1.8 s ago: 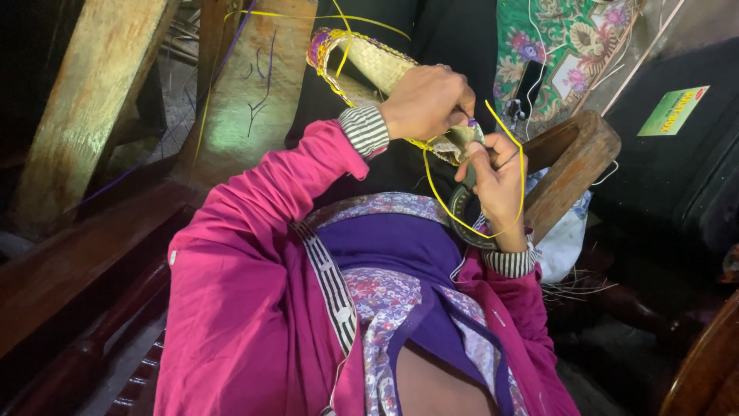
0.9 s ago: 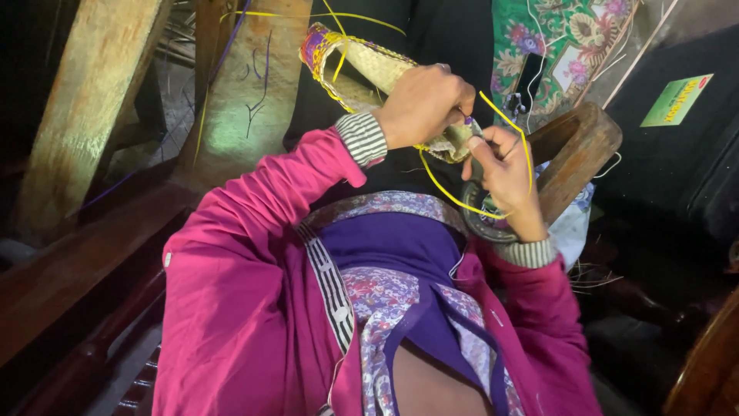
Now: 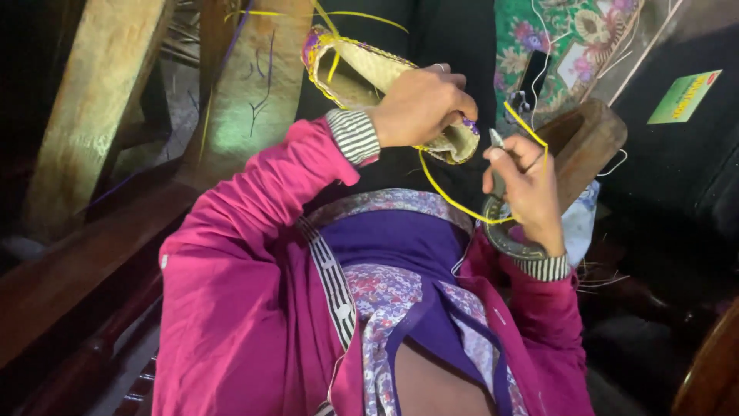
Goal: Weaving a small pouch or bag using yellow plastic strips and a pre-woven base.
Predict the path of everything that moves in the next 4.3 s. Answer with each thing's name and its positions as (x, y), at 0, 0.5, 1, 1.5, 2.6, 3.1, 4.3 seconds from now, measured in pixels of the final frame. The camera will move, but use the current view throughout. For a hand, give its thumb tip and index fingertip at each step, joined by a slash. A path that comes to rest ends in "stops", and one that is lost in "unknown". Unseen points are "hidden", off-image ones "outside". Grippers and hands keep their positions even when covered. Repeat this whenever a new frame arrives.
woven checkered pouch: (375, 83) (380, 79) (380, 78) (381, 77) (394, 48) stops
black-handled scissors: (498, 202) (476, 192) (475, 191) (474, 193) (511, 161) (528, 166) (543, 169)
yellow plastic strip: (499, 221) (502, 213) (502, 217) (500, 221) (488, 234) (488, 221) (476, 230)
left hand: (458, 115)/(469, 120) (464, 108)/(476, 112) (461, 111)/(479, 96) (468, 108)/(475, 111) (465, 92)/(483, 103) (459, 90)/(471, 107) (465, 101)/(479, 113)
right hand: (490, 148)/(487, 159) (476, 138)/(472, 149) (479, 133)/(475, 145) (479, 139)/(477, 152) (496, 136)/(491, 147) (499, 131)/(494, 111) (499, 141)/(488, 121)

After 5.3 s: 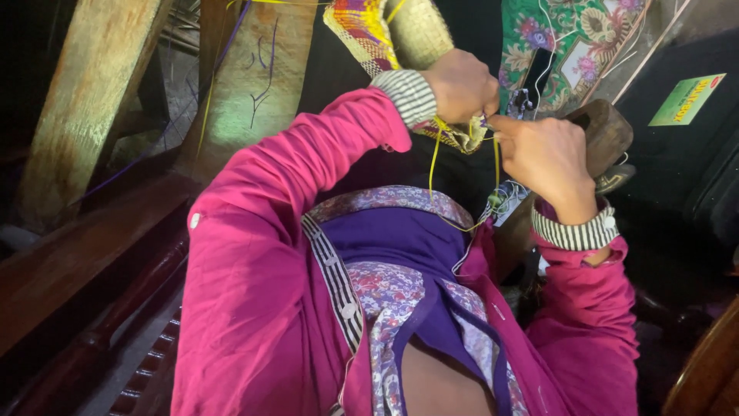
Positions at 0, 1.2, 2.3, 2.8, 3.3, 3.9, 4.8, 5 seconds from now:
woven checkered pouch: (404, 52) (402, 47) (388, 40) (391, 65) (366, 51) (367, 66) (472, 27) (460, 30)
black-handled scissors: (554, 159) (552, 165) (521, 162) hidden hidden (476, 154) stops
yellow plastic strip: (476, 226) (464, 224) (496, 218) (493, 213) (464, 201) (470, 217) (446, 173) (443, 177)
left hand: (475, 109)/(490, 115) (470, 112)/(478, 125) (474, 79)/(481, 78) (460, 61)/(477, 49) (450, 69)/(442, 69) (438, 88)/(430, 70) (438, 120)/(437, 103) (444, 121)/(442, 106)
right hand: (510, 143)/(492, 125) (497, 144)/(483, 129) (531, 113)/(527, 106) (497, 83)/(496, 79) (457, 79)/(455, 65) (457, 107)/(448, 101) (459, 109)/(456, 91) (453, 110)/(449, 93)

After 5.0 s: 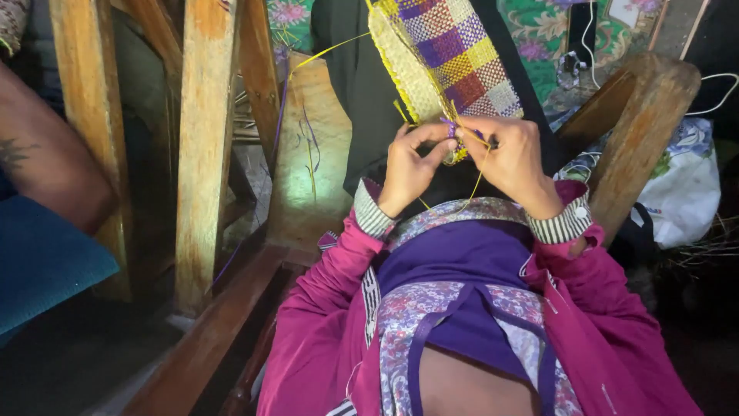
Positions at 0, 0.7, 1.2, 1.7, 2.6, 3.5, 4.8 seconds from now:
woven checkered pouch: (445, 64) (449, 74) (434, 59) (418, 124) (452, 156) (454, 158) (458, 160)
yellow plastic strip: (473, 194) (474, 159) (482, 172) (575, 260) (550, 246) (586, 244) (558, 242)
left hand: (459, 142)/(453, 130) (443, 134)/(436, 119) (447, 126)/(439, 96) (497, 159)/(517, 128) (470, 120)/(476, 122) (481, 140)/(475, 123) (466, 121)/(484, 111)
right hand: (463, 131)/(453, 119) (478, 111)/(481, 119) (460, 133)/(454, 116) (524, 145)/(514, 135) (517, 123)/(489, 129) (502, 128)/(496, 111) (511, 112)/(509, 128)

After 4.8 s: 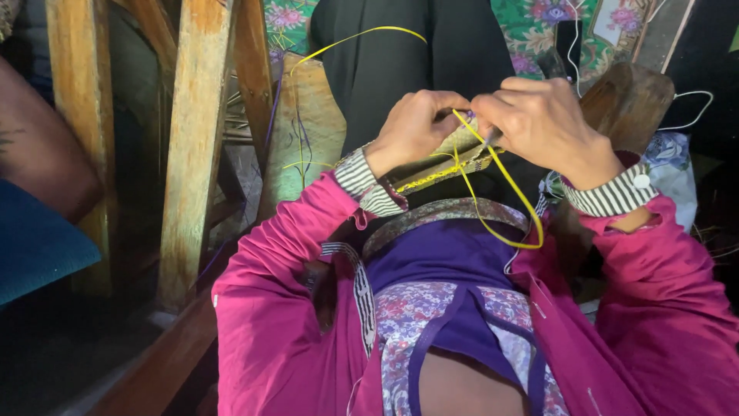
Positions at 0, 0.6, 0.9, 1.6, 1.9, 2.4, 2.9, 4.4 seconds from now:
yellow plastic strip: (539, 237) (567, 231) (565, 233) (562, 230) (573, 222) (544, 229) (559, 214) (567, 184)
left hand: (453, 118)/(471, 110) (463, 121)/(463, 118) (464, 118)/(464, 118) (466, 130)/(467, 126) (461, 116)/(463, 113) (462, 110)/(465, 116) (448, 104)/(462, 97) (442, 108)/(438, 96)
right hand: (496, 110)/(494, 125) (489, 103)/(484, 97) (483, 106)/(484, 103) (495, 114)/(486, 118) (488, 98)/(488, 96) (490, 108)/(482, 116) (492, 70)/(504, 70) (508, 92)/(499, 77)

